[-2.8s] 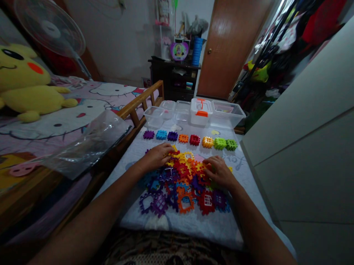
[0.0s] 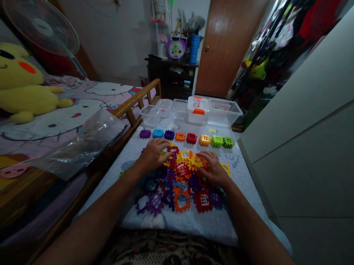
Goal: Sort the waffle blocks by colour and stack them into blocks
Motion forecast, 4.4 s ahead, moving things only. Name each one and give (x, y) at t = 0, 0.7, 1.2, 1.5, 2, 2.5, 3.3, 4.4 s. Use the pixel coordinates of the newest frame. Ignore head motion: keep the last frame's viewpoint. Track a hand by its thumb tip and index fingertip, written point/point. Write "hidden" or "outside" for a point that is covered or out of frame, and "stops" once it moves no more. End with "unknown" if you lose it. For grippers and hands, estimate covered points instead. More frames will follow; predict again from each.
yellow waffle block: (197, 162) (194, 164) (194, 164) (194, 163) (208, 135) (207, 138) (204, 140) (205, 137)
left hand: (172, 153)/(171, 152) (148, 151)/(148, 150) (151, 146)/(150, 147) (149, 143)/(148, 145) (149, 145)/(148, 145) stops
right hand: (199, 167)/(195, 156) (195, 170)/(192, 157) (194, 170)/(192, 156) (195, 168)/(192, 155) (207, 139)/(206, 130) (205, 143)/(205, 132) (200, 144)/(198, 135) (193, 160)/(190, 148)

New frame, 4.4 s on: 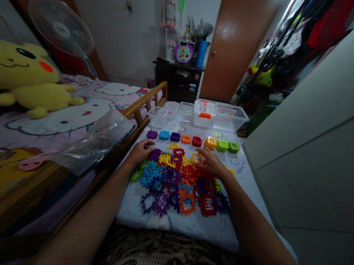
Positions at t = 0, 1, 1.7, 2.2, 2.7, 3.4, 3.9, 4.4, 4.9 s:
yellow window waffle block: (196, 158) (207, 160) (203, 161) (197, 167) (197, 166) (215, 141) (212, 140) stops
left hand: (156, 147)/(155, 145) (171, 155)/(174, 155) (183, 157)/(189, 152) (154, 147)/(152, 145) (154, 148)/(153, 147) stops
right hand: (199, 163)/(195, 151) (207, 166)/(205, 154) (202, 167)/(201, 155) (194, 171)/(194, 161) (194, 172)/(193, 157) (213, 146)/(213, 133) (212, 144)/(211, 132) (218, 160)/(216, 152) (217, 170)/(213, 162)

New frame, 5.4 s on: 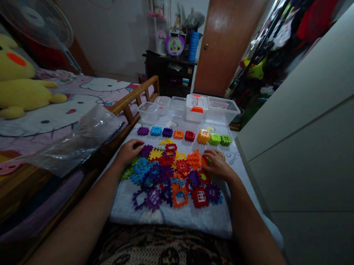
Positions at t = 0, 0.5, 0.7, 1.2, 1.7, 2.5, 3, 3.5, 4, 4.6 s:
orange waffle block: (194, 159) (193, 157) (193, 157) (194, 159) (194, 159) (196, 157) (196, 159) (194, 156) (194, 155) (194, 148)
right hand: (203, 167)/(202, 158) (200, 166)/(199, 154) (200, 166)/(198, 155) (201, 158)/(199, 163) (205, 160)/(203, 152) (204, 159)/(201, 154) (218, 156)/(216, 152) (207, 167)/(210, 157) (211, 158)/(208, 158) (203, 158)/(198, 154)

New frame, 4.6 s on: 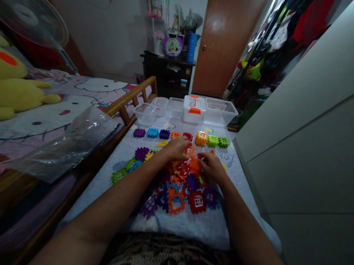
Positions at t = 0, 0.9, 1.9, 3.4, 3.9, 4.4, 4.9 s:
orange waffle block: (191, 151) (198, 164) (178, 133) (175, 136) stops
red window waffle block: (198, 201) (198, 201) (198, 201) (198, 201) (198, 201) (195, 194) (197, 183)
orange frame waffle block: (176, 203) (176, 203) (176, 203) (176, 203) (176, 203) (179, 201) (184, 188)
purple window waffle block: (149, 204) (149, 204) (149, 204) (149, 204) (154, 200) (156, 197) (159, 193)
left hand: (188, 157)/(191, 148) (194, 169)/(195, 162) (177, 141)/(177, 132) (141, 201)/(141, 164) (150, 192)/(149, 165) (171, 209)/(174, 179) (176, 193)/(180, 175)
right hand: (200, 161)/(196, 156) (220, 153)/(216, 150) (210, 158)/(209, 159) (189, 170)/(189, 163) (192, 177)/(191, 164) (187, 204)/(188, 176) (191, 182)/(192, 177)

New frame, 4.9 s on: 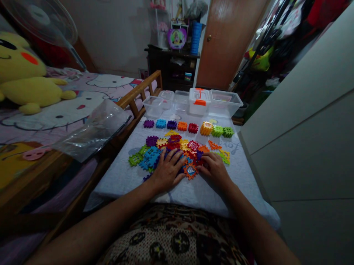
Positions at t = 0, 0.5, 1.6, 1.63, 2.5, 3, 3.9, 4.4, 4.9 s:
red window waffle block: (203, 166) (204, 158) (205, 153) (205, 152) (212, 154) (214, 150) (211, 152) stops
left hand: (184, 174)/(188, 159) (155, 144)/(154, 139) (152, 140)/(151, 138) stops
right hand: (198, 166)/(198, 161) (208, 152)/(206, 155) (205, 160)/(202, 153) (204, 160)/(201, 154) (211, 154)/(209, 152) (212, 155)/(212, 145) (209, 151)/(206, 152) (210, 154)/(210, 148) (210, 158)/(211, 150)

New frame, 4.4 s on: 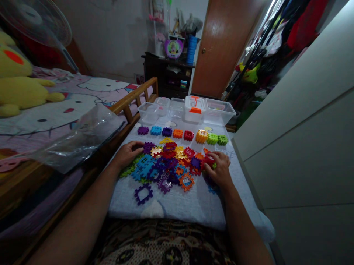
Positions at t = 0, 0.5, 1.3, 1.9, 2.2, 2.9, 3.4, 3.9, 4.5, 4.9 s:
red window waffle block: (209, 160) (208, 162) (211, 157) (211, 156) (205, 145) (189, 134) stops
left hand: (145, 149)/(145, 146) (145, 149)/(144, 146) (146, 149)/(144, 146) (145, 149)/(145, 146) (146, 149)/(145, 146) (145, 149)/(145, 146) (145, 149)/(145, 146) (146, 149)/(145, 146) (146, 149)/(145, 146) (155, 145)/(156, 143)
right hand: (205, 163)/(206, 156) (205, 167)/(206, 158) (208, 159)/(213, 153) (208, 159)/(212, 156) (202, 149)/(204, 141) (188, 138)/(190, 132) (189, 137)/(190, 131) (199, 151)/(197, 145) (191, 156)/(190, 156) (197, 152)/(194, 152)

